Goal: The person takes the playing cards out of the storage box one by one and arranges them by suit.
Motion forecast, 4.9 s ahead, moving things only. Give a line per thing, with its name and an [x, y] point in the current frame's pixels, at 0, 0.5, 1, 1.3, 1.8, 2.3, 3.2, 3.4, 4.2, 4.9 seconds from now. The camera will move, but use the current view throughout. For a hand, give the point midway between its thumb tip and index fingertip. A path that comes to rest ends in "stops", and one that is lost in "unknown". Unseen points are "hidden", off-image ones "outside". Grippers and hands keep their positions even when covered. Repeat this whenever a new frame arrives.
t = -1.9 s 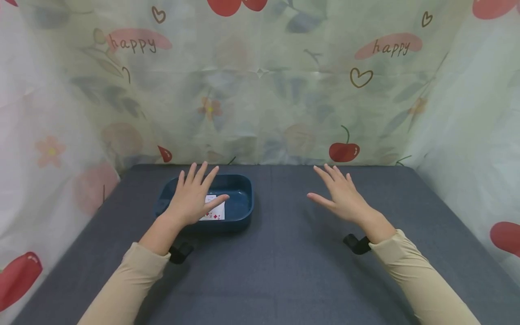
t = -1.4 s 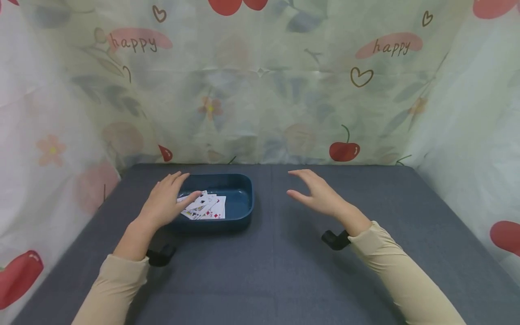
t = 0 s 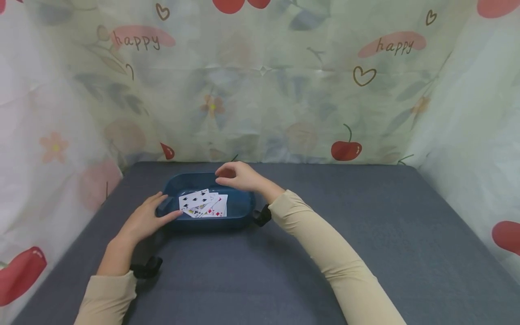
five of spades card: [194, 200] [194, 200] [194, 200] [194, 200] [194, 200] [194, 199] [198, 201] [199, 200] [222, 154] [279, 170]
right hand: [218, 178] [207, 176] [204, 180] [203, 182] [203, 187] [203, 193] [208, 197] [210, 194] [236, 159] [287, 174]

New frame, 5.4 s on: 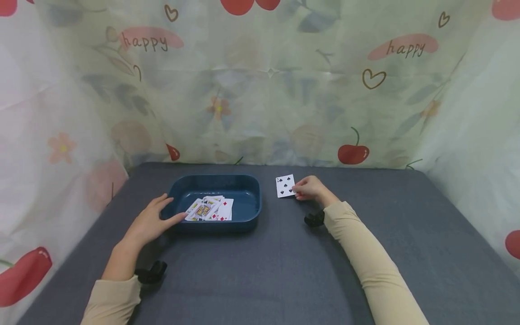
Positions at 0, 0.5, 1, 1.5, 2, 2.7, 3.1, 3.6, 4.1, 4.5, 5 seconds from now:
king of clubs card: [205, 209] [205, 209] [205, 209] [205, 209] [205, 209] [203, 209] [205, 210] [209, 209] [209, 195] [215, 183] [277, 159]
right hand: [292, 188] [280, 180] [233, 174] [211, 182] [209, 191] [207, 205] [211, 205] [217, 203] [219, 191] [224, 178] [281, 158]

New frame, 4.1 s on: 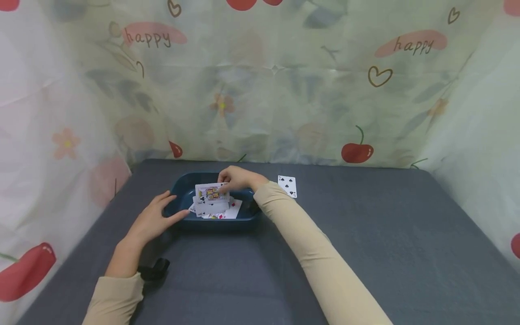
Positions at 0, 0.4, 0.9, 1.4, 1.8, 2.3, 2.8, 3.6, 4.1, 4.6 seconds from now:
king of clubs card: [212, 193] [218, 182] [280, 158] [322, 180] [320, 185] [321, 186] [317, 188] stops
right hand: [222, 189] [226, 177] [284, 157] [322, 177] [324, 182] [324, 185] [319, 186] [296, 173] [233, 179] [216, 194]

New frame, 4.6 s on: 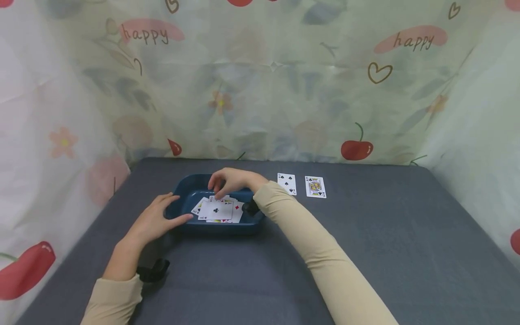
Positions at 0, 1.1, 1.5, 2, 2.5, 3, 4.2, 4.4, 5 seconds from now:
ace of clubs card: [215, 210] [217, 203] [225, 184] [278, 180] [319, 196] [319, 211] stops
right hand: [215, 192] [221, 196] [230, 177] [284, 175] [323, 188] [322, 204] [281, 184] [262, 180] [226, 177]

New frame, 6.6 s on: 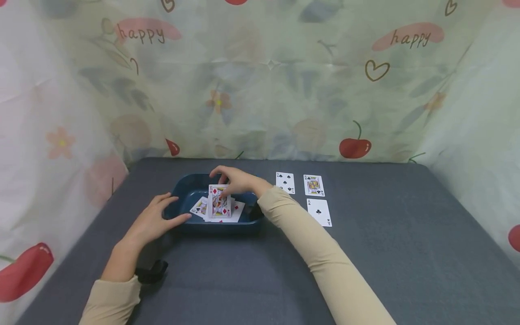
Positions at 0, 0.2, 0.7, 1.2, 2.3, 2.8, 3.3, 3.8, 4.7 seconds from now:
diamonds face card: [220, 201] [225, 188] [288, 169] [341, 178] [343, 185] stops
right hand: [218, 186] [224, 171] [288, 156] [339, 167] [343, 176] [341, 171] [281, 164] [237, 181] [220, 207]

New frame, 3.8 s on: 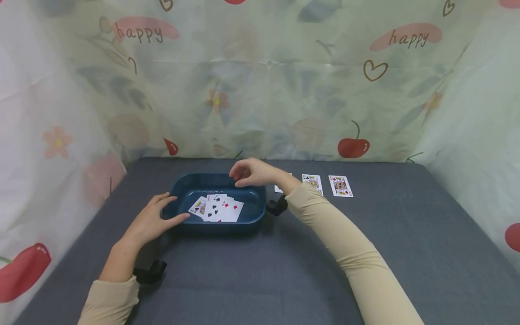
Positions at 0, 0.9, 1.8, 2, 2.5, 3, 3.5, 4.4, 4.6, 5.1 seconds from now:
four of diamonds card: [231, 211] [231, 211] [230, 212] [224, 210] [232, 177] [281, 170] [333, 191] [349, 211] stops
right hand: [235, 180] [219, 206] [226, 207] [223, 201] [235, 169] [283, 162] [333, 180] [350, 202] [351, 203] [343, 196]

